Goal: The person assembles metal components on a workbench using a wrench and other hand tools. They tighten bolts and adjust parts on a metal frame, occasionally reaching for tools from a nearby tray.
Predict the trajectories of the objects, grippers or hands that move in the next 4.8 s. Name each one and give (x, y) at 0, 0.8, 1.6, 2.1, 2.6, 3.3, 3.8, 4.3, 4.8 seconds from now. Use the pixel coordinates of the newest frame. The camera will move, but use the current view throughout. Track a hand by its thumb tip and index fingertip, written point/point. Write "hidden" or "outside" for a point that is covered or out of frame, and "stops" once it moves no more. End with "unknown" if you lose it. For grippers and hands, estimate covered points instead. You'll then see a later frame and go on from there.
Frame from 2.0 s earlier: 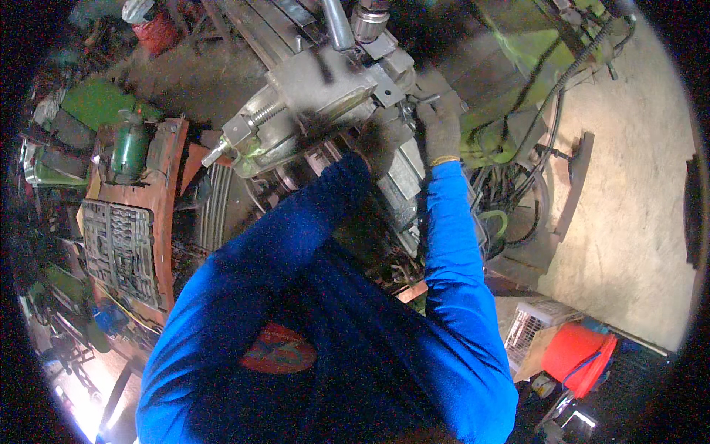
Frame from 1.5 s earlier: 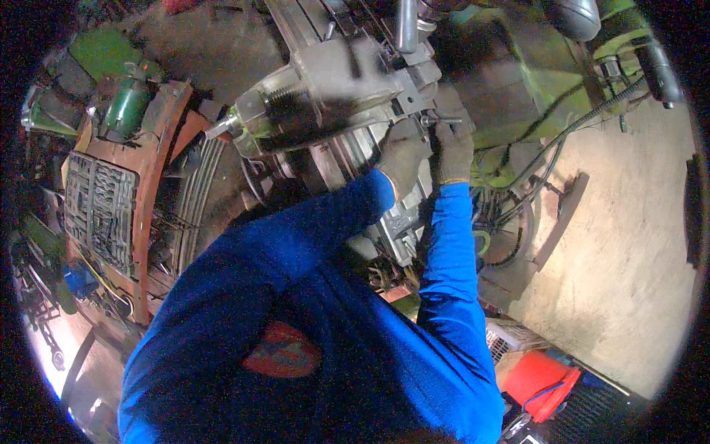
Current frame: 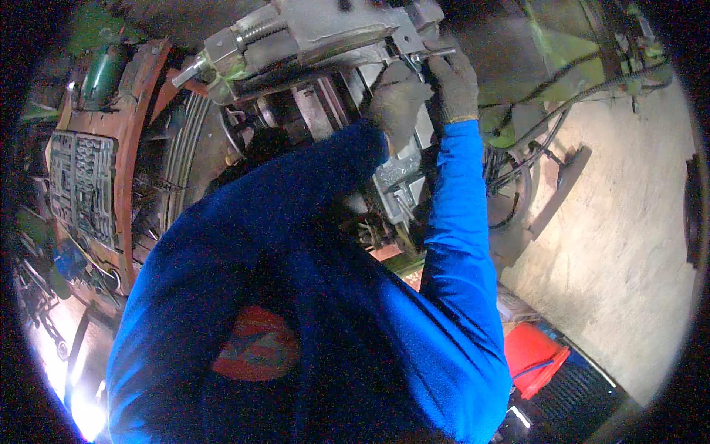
left hand: (426, 95)/(426, 88) (445, 87)/(435, 69) (436, 86)/(430, 61) (438, 89)/(430, 68) (435, 93)/(428, 69) (410, 77)/(405, 72) (407, 78)/(402, 74) (406, 79)/(402, 75) (412, 92)/(408, 87)
right hand: (432, 59)/(431, 50) (437, 63)/(444, 55) (436, 66)/(441, 53) (436, 63)/(440, 53) (435, 72)/(439, 57) (434, 61)/(442, 58) (435, 60)/(445, 53) (433, 53)/(445, 54) (441, 63)/(446, 63)

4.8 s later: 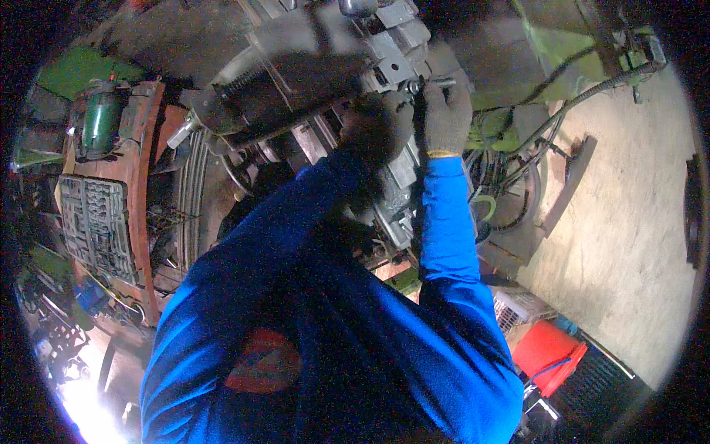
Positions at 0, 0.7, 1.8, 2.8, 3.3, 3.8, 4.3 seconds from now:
steel T-slot bolt with nut: (430, 84) (434, 93) (436, 81) (418, 80) (409, 79) stops
left hand: (406, 117)/(401, 112) (407, 121)/(402, 116) (418, 97)/(413, 93) (423, 70)/(418, 58) (415, 60)/(411, 55) (411, 61)/(410, 56) (419, 66)/(416, 60)
right hand: (432, 85)/(437, 82) (430, 98)/(432, 94) (427, 82)/(432, 70) (405, 87)/(410, 77) (392, 83)/(404, 76) (392, 76)/(406, 68) (395, 87)/(412, 79)

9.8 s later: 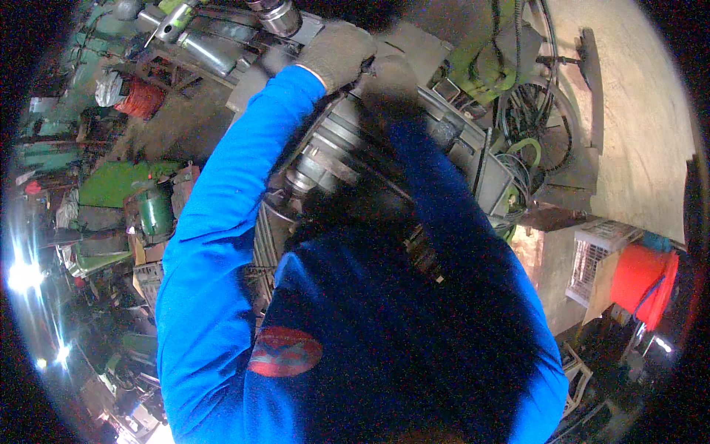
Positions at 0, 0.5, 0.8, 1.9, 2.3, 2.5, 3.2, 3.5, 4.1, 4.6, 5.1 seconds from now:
right hand: (367, 74)/(375, 72) (368, 74)/(375, 69) (366, 72)/(372, 66) (363, 72)/(371, 66) (369, 73)/(376, 67) (365, 73)/(372, 66) (366, 73)/(373, 64) (360, 69)/(366, 57) (361, 74)/(368, 62) (367, 73)/(371, 64) (370, 74)/(373, 68)

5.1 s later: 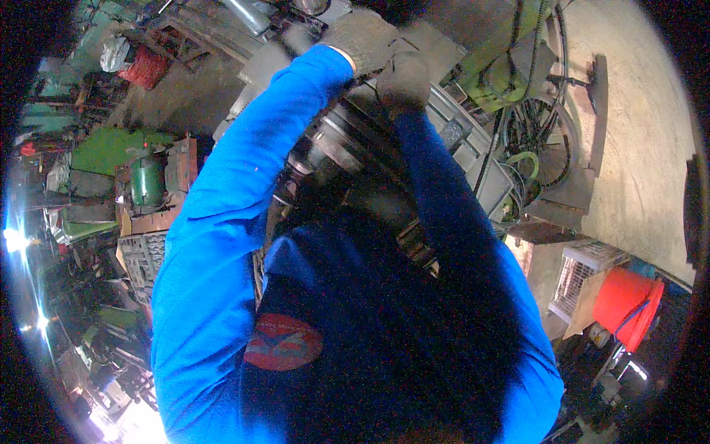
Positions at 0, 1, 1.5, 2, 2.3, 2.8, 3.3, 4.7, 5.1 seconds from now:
steel T-slot bolt with nut: hidden hidden (387, 56) (394, 59) (390, 57) (397, 54) (412, 56) hidden hidden
steel bolt with flat clamp bar: hidden hidden (262, 40) (262, 40) (262, 40) (262, 40) (262, 40) (281, 42) (284, 42)
left hand: (390, 44)/(383, 39) (392, 45)/(387, 38) (359, 86)/(357, 70) (251, 174)/(235, 151) (234, 128)/(205, 108) (252, 142)/(243, 128) (213, 157)/(195, 142) (289, 53)/(288, 49) (288, 52)/(286, 51)
right hand: (385, 66)/(388, 61) (384, 68)/(386, 62) (384, 65)/(391, 54) (386, 68)/(399, 60) (387, 67)/(398, 55) (387, 66)/(400, 60) (406, 78)/(421, 63) (388, 98)/(404, 96) (385, 98)/(398, 98)

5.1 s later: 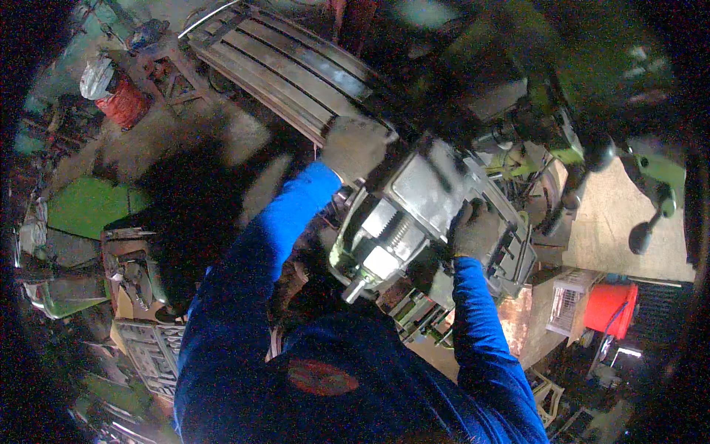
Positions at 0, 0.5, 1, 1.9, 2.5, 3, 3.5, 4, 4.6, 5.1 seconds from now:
steel bolt with flat clamp bar: (388, 139) (350, 107) (280, 60) (233, 36) (225, 32) (187, 34) (294, 258) (319, 370) (277, 424) (279, 434)
left hand: (379, 146)/(372, 141) (344, 114)/(334, 105) (284, 72)/(278, 66) (240, 44)/(232, 33) (223, 31)/(224, 28) (203, 37)/(202, 27) (318, 262)/(318, 245) (330, 348)/(317, 338) (276, 406)/(278, 398) (279, 431)/(272, 422)
right hand: (470, 207)/(476, 206) (467, 205)/(474, 203) (475, 208)/(482, 205) (485, 225)/(494, 216) (488, 228)/(499, 221) (486, 225)/(497, 217) (471, 216)/(484, 196) (326, 368)/(317, 356) (278, 417)/(276, 409) (291, 419)/(290, 411)

